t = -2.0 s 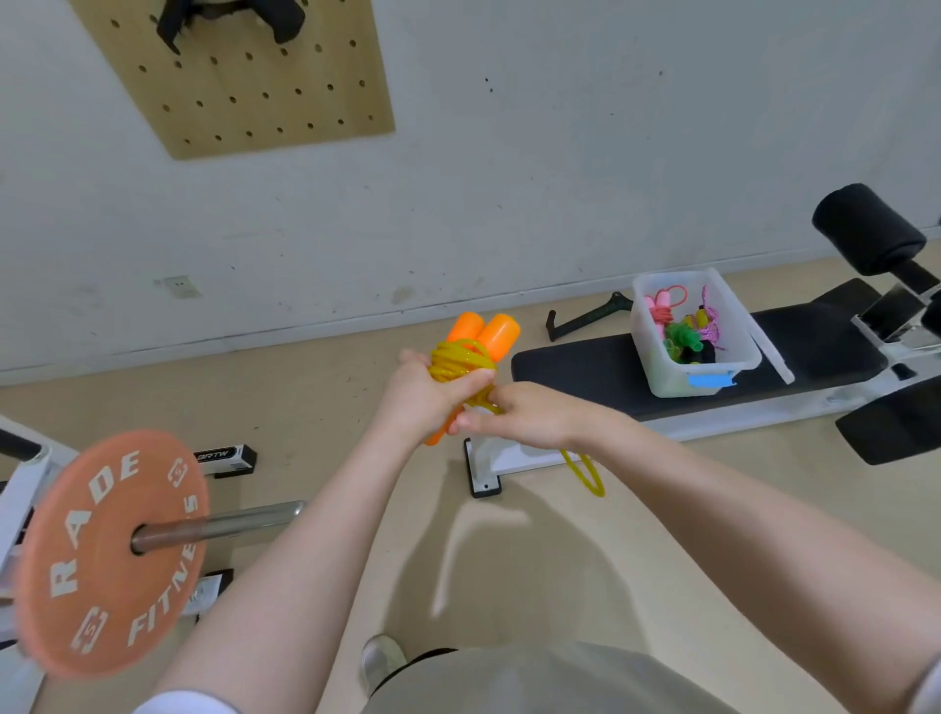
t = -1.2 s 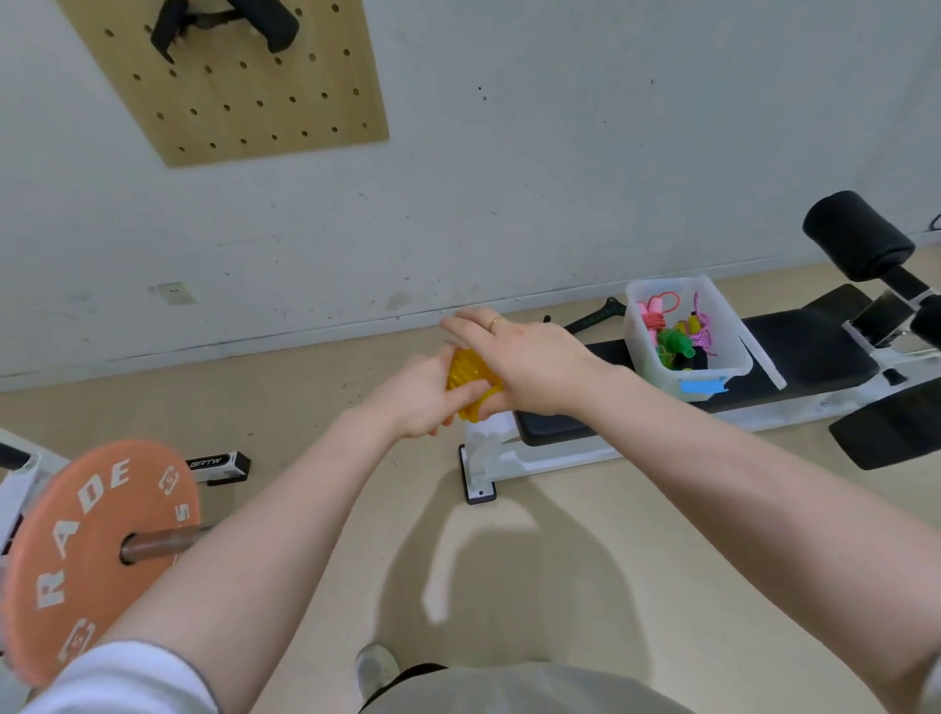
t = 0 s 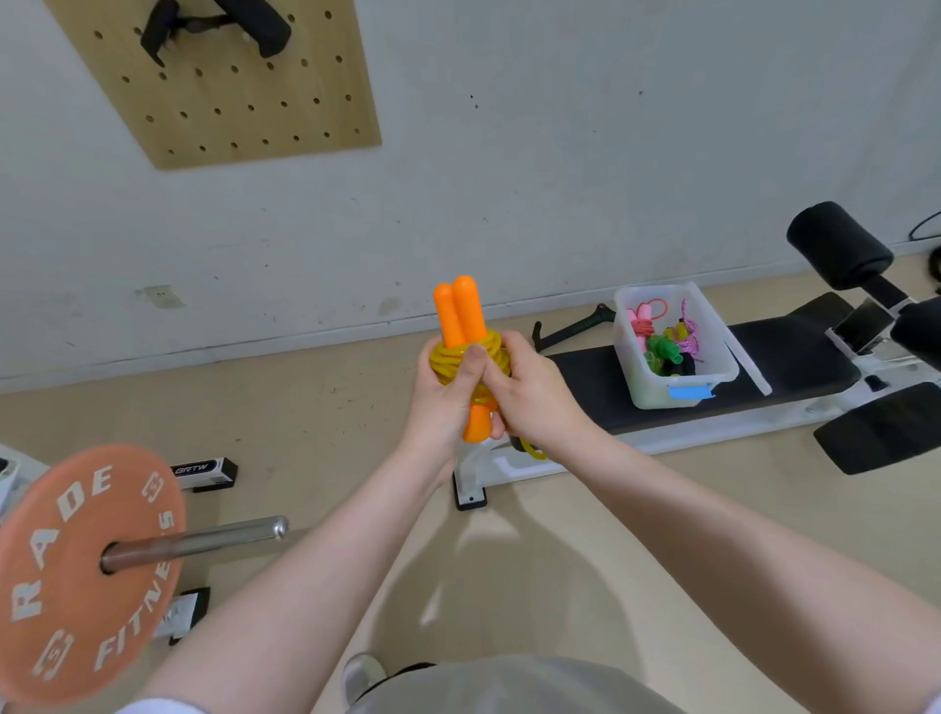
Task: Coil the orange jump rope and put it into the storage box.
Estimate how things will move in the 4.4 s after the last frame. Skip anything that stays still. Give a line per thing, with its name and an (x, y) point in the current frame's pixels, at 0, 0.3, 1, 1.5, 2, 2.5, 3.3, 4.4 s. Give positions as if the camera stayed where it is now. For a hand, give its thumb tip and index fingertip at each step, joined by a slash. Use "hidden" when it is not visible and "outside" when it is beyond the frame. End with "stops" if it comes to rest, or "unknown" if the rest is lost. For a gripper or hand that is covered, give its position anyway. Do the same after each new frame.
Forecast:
orange-handled jump rope with yellow cord: (469, 358) (469, 392) (464, 397) (483, 388) (477, 403) (470, 368) (488, 407) (497, 387)
left hand: (483, 335)/(471, 343) (493, 367)/(478, 373) (468, 372)/(483, 375) (506, 379)/(500, 377) (500, 426)/(479, 341) (457, 415)/(459, 288) (523, 404)/(524, 372) (534, 406)/(509, 366)
right hand: (469, 343)/(477, 353) (476, 368)/(487, 405) (509, 318)/(492, 303) (487, 324)/(492, 344) (479, 353)/(486, 343) (478, 350)/(481, 332) (492, 320)/(508, 313) (512, 368)/(499, 331)

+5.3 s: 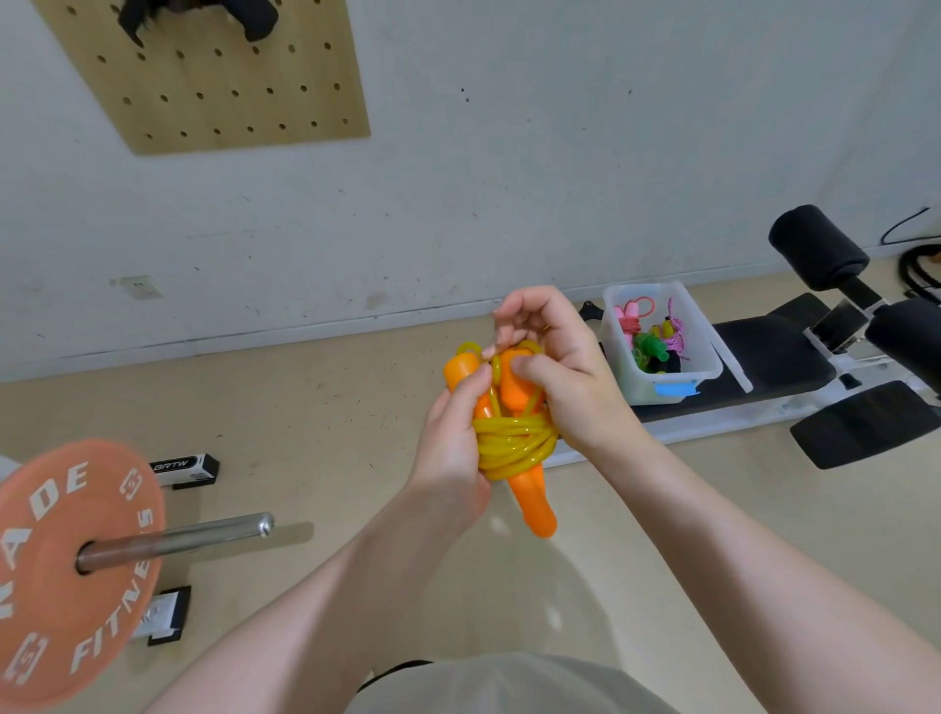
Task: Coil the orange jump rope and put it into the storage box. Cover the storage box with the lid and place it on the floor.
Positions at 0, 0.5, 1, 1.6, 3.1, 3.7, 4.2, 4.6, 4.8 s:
orange-handled jump rope with yellow cord: (510, 431) (459, 348) (456, 336) (492, 385) (676, 306) (644, 326) (640, 329) hidden hidden
clear lid with blue handle: (723, 350) (723, 350) (723, 350) (723, 350) (723, 350) (701, 336) (691, 312) (657, 338) (669, 343)
left hand: (497, 361)/(514, 354) (456, 303)/(441, 308) (462, 296)/(437, 310) (474, 346)/(471, 350) (649, 290)/(653, 295) (644, 337)/(635, 335) (649, 347)/(637, 335) (607, 339)/(601, 337) (628, 330)/(623, 337)
right hand: (517, 366)/(494, 320) (471, 302)/(471, 298) (467, 318)/(482, 340) (476, 383)/(482, 373) (671, 295)/(675, 303) (702, 333)/(709, 334) (685, 306)/(696, 300) (627, 334)/(635, 331) (637, 337)/(632, 334)

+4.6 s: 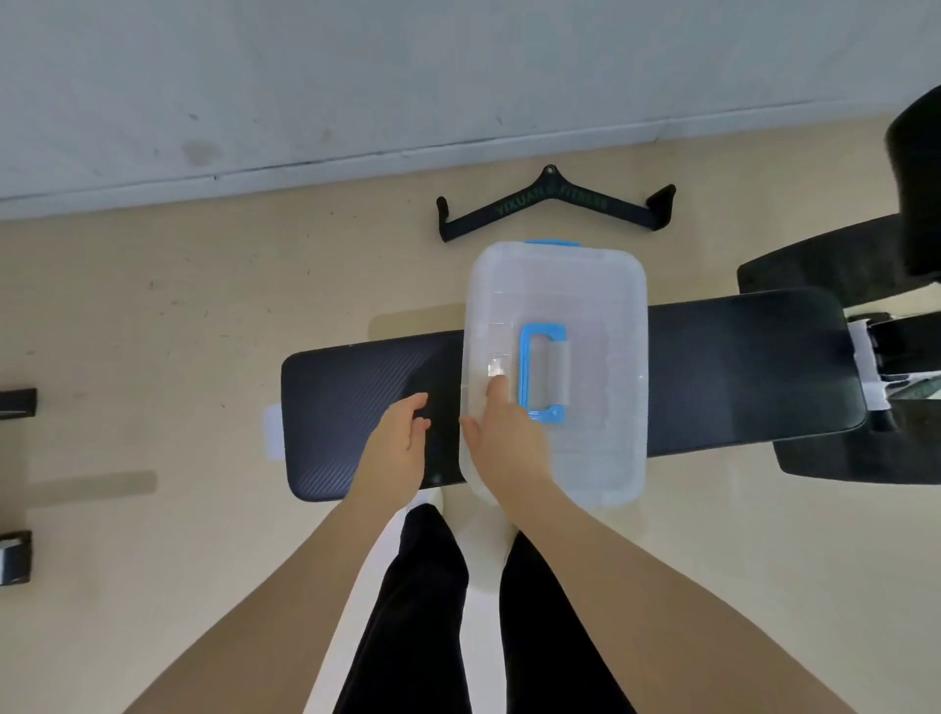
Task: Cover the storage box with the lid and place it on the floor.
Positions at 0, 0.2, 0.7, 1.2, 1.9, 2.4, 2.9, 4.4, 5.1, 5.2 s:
clear storage box with blue latches: (547, 375) (547, 375) (547, 375) (542, 376) (478, 364) (481, 358) (481, 372) (457, 374) (19, 364) (5, 339)
clear lid with blue handle: (556, 372) (574, 385) (549, 382) (541, 377) (477, 361) (486, 355) (488, 371) (462, 368) (63, 352) (49, 331)
left hand: (424, 416)/(428, 392) (461, 411)/(467, 402) (494, 331)/(473, 319) (476, 337)/(471, 357) (445, 417)/(403, 415) (420, 338)/(407, 284) (387, 335)/(369, 306) (328, 359)/(335, 350) outside outside
right hand: (464, 410)/(491, 393) (488, 413)/(492, 387) (624, 378)/(636, 367) (616, 348)/(628, 326) (580, 345)/(642, 323) (590, 345)/(595, 378) (593, 348)/(605, 374) (551, 403)/(563, 370) (117, 383)/(137, 340) (106, 362)/(126, 347)

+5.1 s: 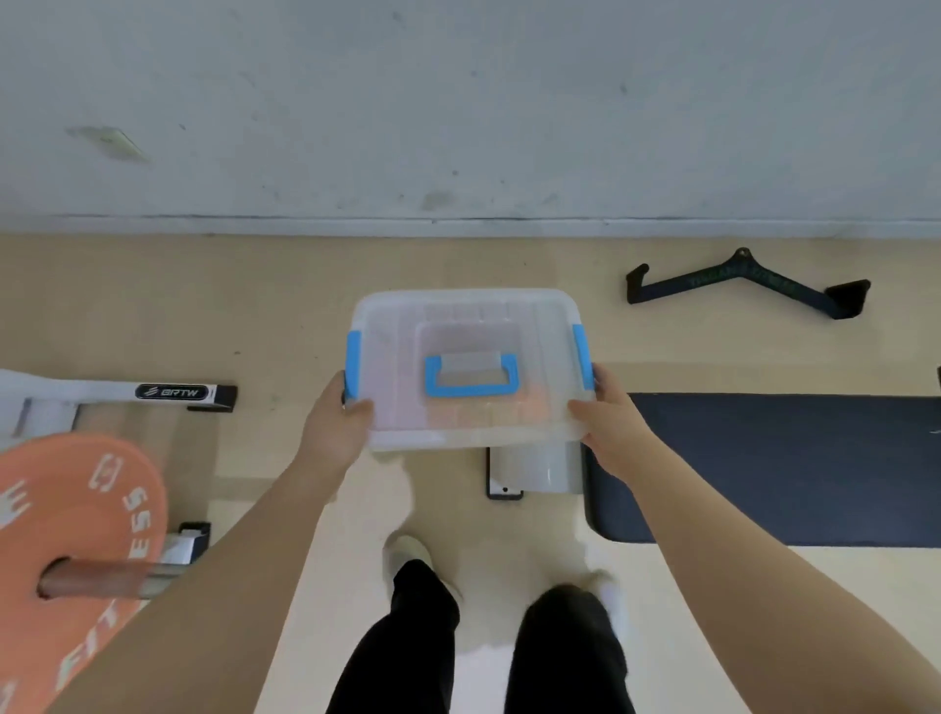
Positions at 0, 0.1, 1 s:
clear storage box with blue latches: (468, 375) (438, 350) (428, 248)
clear lid with blue handle: (468, 368) (438, 344) (428, 246)
left hand: (374, 402)/(376, 375) (340, 376)/(345, 350) (379, 257)/(377, 247)
right hand: (567, 405)/(569, 368) (536, 384)/(539, 371) (467, 271)/(470, 263)

